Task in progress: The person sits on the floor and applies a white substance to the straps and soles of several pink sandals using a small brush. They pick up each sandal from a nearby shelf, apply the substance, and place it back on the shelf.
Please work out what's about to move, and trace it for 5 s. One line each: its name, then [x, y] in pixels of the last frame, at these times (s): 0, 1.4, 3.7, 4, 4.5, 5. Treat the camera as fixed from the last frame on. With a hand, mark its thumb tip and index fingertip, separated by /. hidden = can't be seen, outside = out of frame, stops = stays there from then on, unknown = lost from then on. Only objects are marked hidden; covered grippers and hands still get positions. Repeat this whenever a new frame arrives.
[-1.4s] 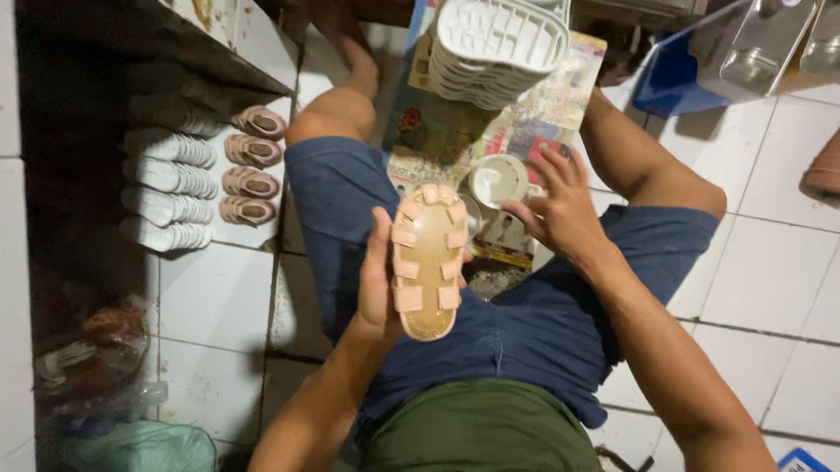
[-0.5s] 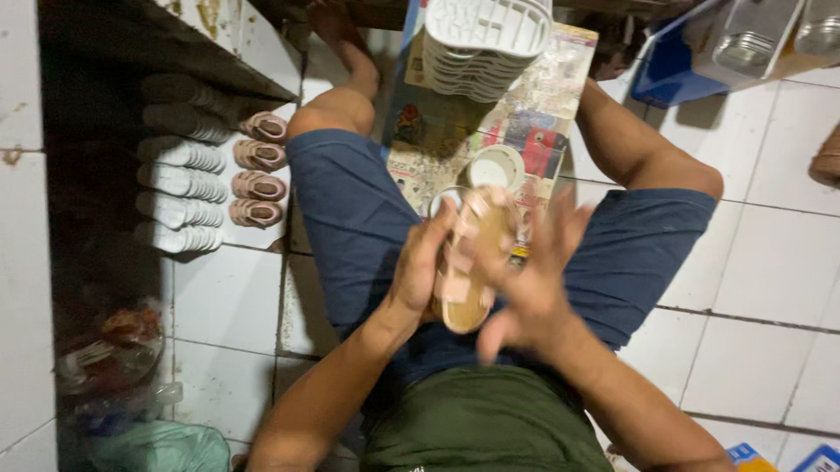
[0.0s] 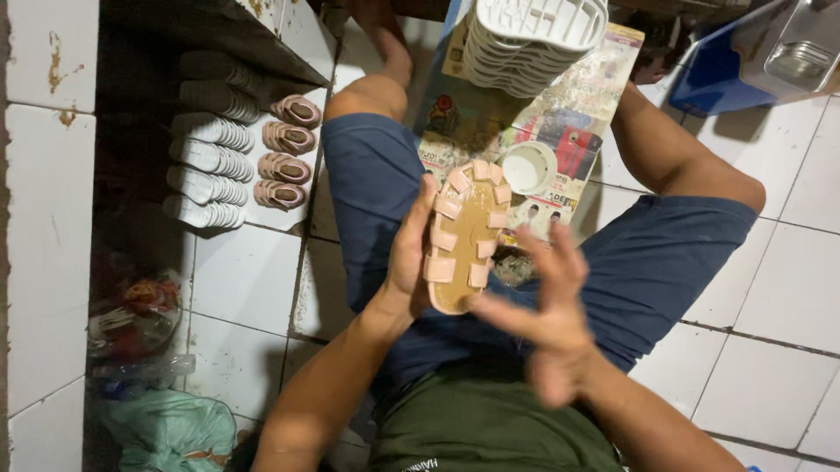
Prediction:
pink strappy sandal: [465, 237] [321, 216] outside outside hidden hidden
left hand: [423, 182]/[489, 188] [216, 230]/[290, 161] [101, 358]/[119, 378] [124, 355]/[138, 373] [220, 256]/[197, 249] [257, 146]/[274, 151]
right hand: [538, 386]/[484, 286] [376, 325]/[412, 194] outside outside [310, 155]/[292, 65] [579, 198]/[593, 169]

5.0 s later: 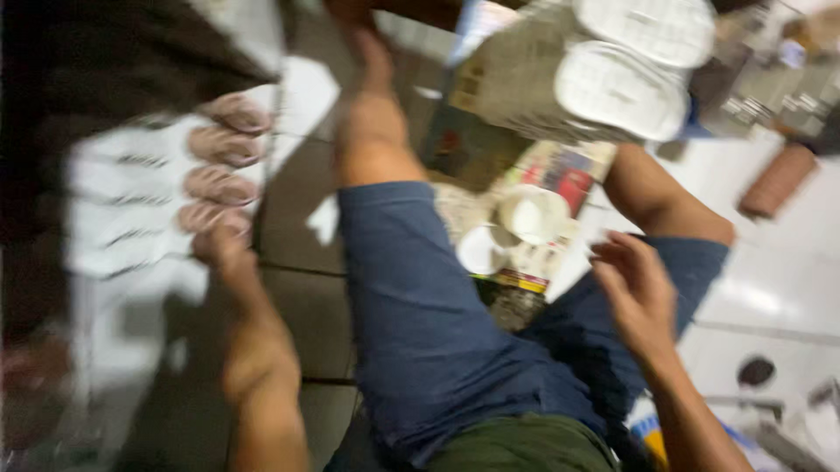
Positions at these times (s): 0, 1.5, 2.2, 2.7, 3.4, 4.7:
pink strappy sandal: [214, 219] [615, 414] [611, 413] [609, 421] [604, 392] [613, 378]
left hand: [193, 174]/[211, 172] outside [640, 459]/outside [630, 456]/outside [625, 432]/outside [637, 408]/[682, 438]
right hand: [598, 257]/[608, 226] [764, 445]/[701, 383] outside/[685, 410] [739, 460]/[671, 370] outside/[670, 422] outside/[673, 421]

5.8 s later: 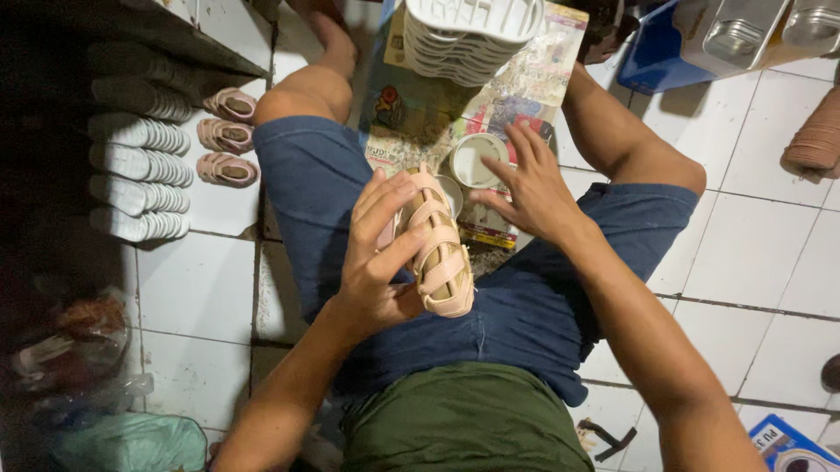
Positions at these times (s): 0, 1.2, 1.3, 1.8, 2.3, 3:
pink strappy sandal: [434, 244] [502, 263] [497, 264] [502, 260] [500, 280] [505, 295]
left hand: [460, 272]/[423, 228] [493, 284]/[495, 213] [492, 289]/[495, 212] [508, 318]/[503, 208] [509, 323]/[516, 241] [511, 292]/[518, 260]
right hand: [450, 190]/[463, 140] [589, 323]/[525, 256] [592, 356]/[530, 276] [590, 346]/[534, 263] [578, 306]/[525, 239] [591, 320]/[543, 247]

